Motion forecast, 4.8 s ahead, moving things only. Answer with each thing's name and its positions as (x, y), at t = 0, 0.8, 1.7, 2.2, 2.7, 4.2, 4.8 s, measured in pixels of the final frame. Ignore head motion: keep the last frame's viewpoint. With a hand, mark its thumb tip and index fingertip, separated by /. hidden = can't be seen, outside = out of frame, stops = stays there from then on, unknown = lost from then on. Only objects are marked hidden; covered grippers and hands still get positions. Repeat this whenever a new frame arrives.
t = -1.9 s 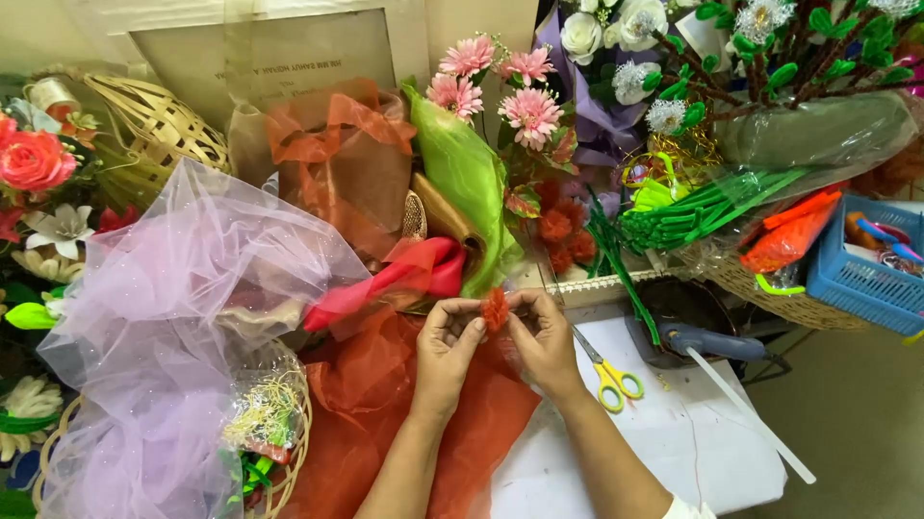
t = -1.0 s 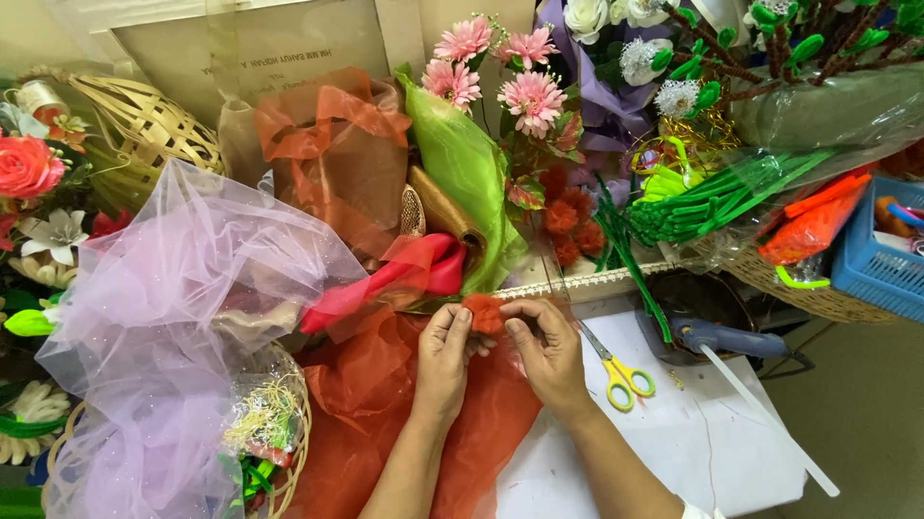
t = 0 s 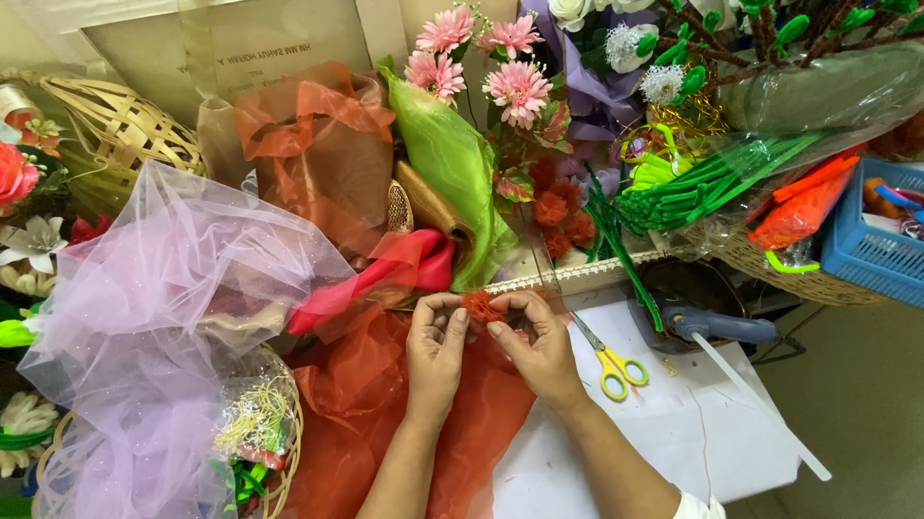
small orange organza flower on wire stem: (478, 306) (485, 331) (468, 315) (464, 315) (462, 319) stops
yellow-handled scissors: (608, 358) (608, 358) (614, 367) (540, 373) (493, 355) (500, 357) (505, 359)
left hand: (461, 308)/(463, 299) (486, 328)/(482, 298) (467, 316)/(459, 302) (469, 316)/(468, 302) (467, 319)/(462, 314) (470, 324)/(473, 309) (483, 333)/(485, 311)
right hand: (490, 323)/(494, 304) (513, 317)/(502, 305) (632, 388)/(628, 361) (559, 393)/(539, 366) (501, 391)/(501, 351) (515, 383)/(496, 351) (515, 386)/(498, 347)

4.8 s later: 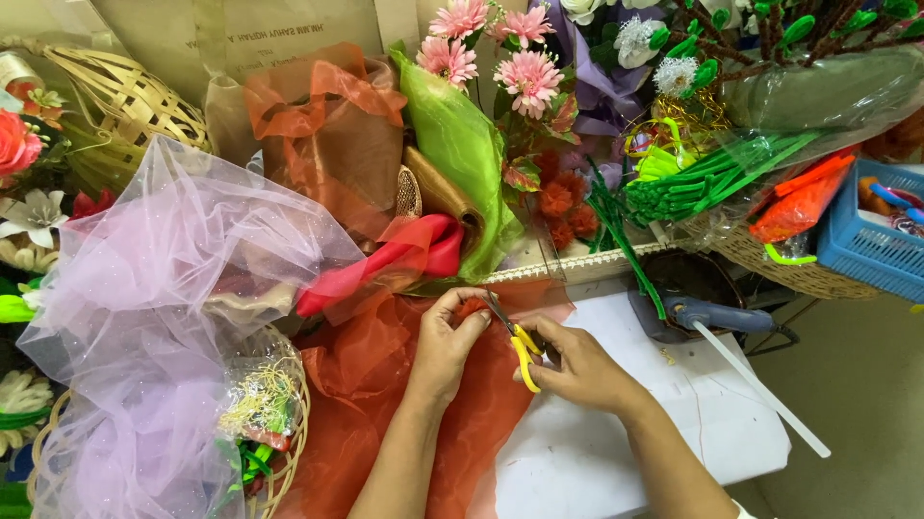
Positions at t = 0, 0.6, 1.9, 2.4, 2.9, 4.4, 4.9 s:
small orange organza flower on wire stem: (472, 308) (480, 304) (481, 300) (483, 295) stops
yellow-handled scissors: (517, 339) (557, 346) (615, 345) stops
left hand: (491, 316)/(494, 295) (464, 296)/(478, 274) (469, 297)/(483, 281) (471, 295)/(481, 267) (478, 303)/(477, 274) (496, 311)/(491, 289) (477, 295)/(489, 295)
right hand: (523, 368)/(507, 330) (565, 377)/(557, 345) (496, 304)/(487, 299) (507, 302)/(503, 288) stops

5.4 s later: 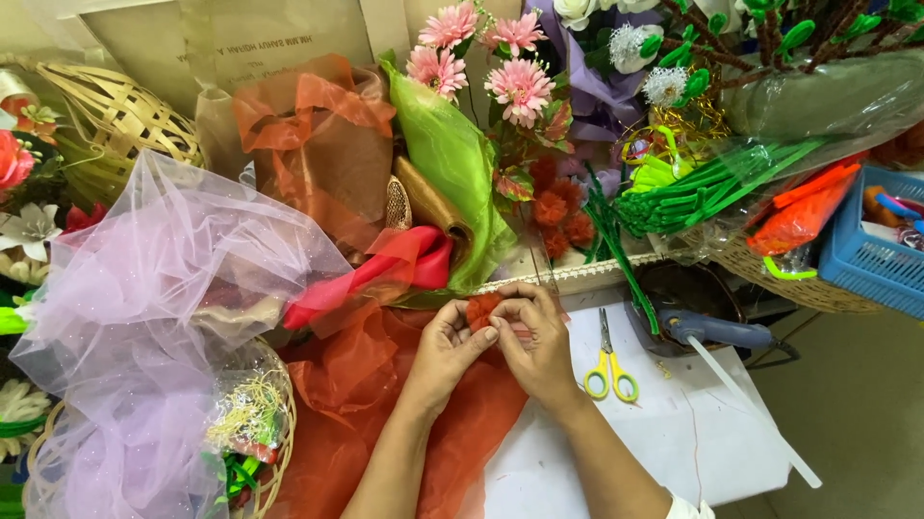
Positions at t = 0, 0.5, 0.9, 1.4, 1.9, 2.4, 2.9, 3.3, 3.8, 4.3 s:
left hand: (499, 331)/(490, 312) (474, 314)/(489, 318) (478, 313)/(483, 314) (469, 314)/(472, 315) (476, 317)/(478, 320) (477, 312)/(481, 314) (479, 325)/(473, 321) (486, 328)/(485, 324) (484, 329)/(479, 322) (470, 331)/(463, 322)
right hand: (495, 318)/(494, 317) (501, 317)/(503, 322) (501, 315)/(505, 308) (492, 321)/(492, 310) (498, 316)/(498, 316) (497, 314)/(495, 316) (493, 318)/(493, 319) (497, 320)/(497, 322) (515, 330)/(512, 330) (611, 389)/(627, 376)

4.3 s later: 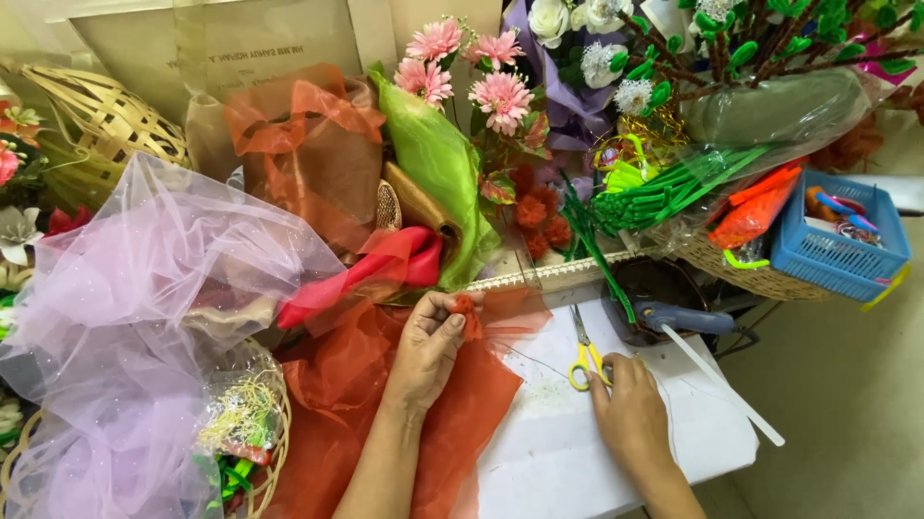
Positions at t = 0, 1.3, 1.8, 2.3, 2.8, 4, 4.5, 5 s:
yellow-handled scissors: (586, 350) (512, 365) (491, 344) (490, 340) (489, 337) (570, 363) (574, 362) (574, 354)
left hand: (462, 319)/(456, 311) (458, 316)/(450, 308) (456, 315)/(452, 307) (455, 311)/(454, 305) (454, 310)/(452, 304) (443, 310)/(442, 303) (437, 305)/(439, 297) (449, 304)/(447, 297)
right hand: (592, 376)/(606, 364) (494, 393)/(493, 345) (467, 385)/(491, 328) (494, 367)/(487, 321) (480, 363)/(485, 330) (557, 389)/(575, 366) (576, 383)/(588, 379) (472, 302)/(467, 296)

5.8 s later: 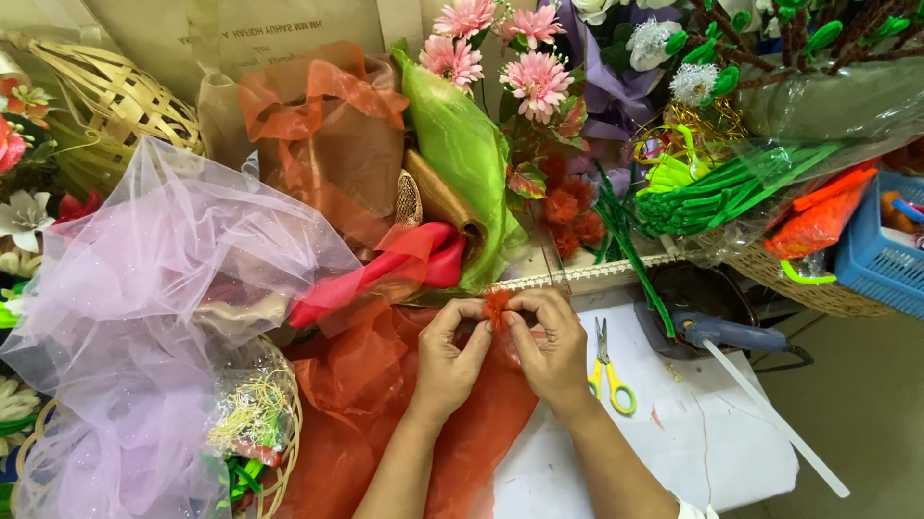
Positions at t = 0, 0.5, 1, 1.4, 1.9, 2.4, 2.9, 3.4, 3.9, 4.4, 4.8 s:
left hand: (492, 322)/(493, 316) (499, 325)/(495, 307) (483, 313)/(478, 304) (487, 323)/(492, 313) (481, 315)/(487, 325) (467, 308)/(476, 305) (476, 312)/(474, 305) (487, 320)/(492, 316) (481, 321)/(486, 327) (474, 312)/(479, 307) (476, 310)/(469, 302)
right hand: (508, 311)/(508, 308) (516, 312)/(512, 313) (515, 315)/(507, 311) (504, 321)/(502, 308) (506, 321)/(502, 318) (521, 309)/(515, 306) (520, 317)/(525, 302) (507, 319)/(508, 311) (506, 320)/(498, 319) (519, 315)/(510, 313) (530, 308)/(516, 309)

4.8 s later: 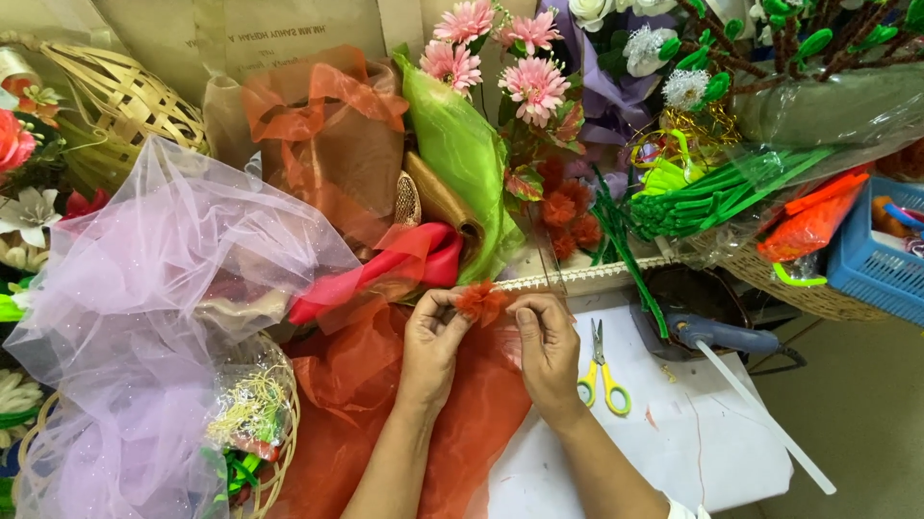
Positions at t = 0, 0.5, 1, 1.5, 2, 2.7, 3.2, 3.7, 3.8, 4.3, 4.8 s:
left hand: (472, 308)/(465, 300) (490, 315)/(478, 313) (472, 314)/(484, 305) (481, 311)/(485, 301) (482, 311)/(482, 307) (470, 313)/(477, 326) (468, 309)/(469, 302) (467, 307)/(459, 289) (471, 307)/(465, 275) (463, 298)/(471, 281) (464, 301)/(465, 295)
right hand: (525, 306)/(511, 307) (486, 327)/(501, 290) (504, 307)/(506, 286) (498, 310)/(506, 289) (495, 312)/(503, 305) (496, 317)/(499, 317) (494, 313)/(502, 298) (485, 317)/(496, 292) (490, 313)/(497, 290) (488, 313)/(494, 299) (512, 299)/(505, 292)

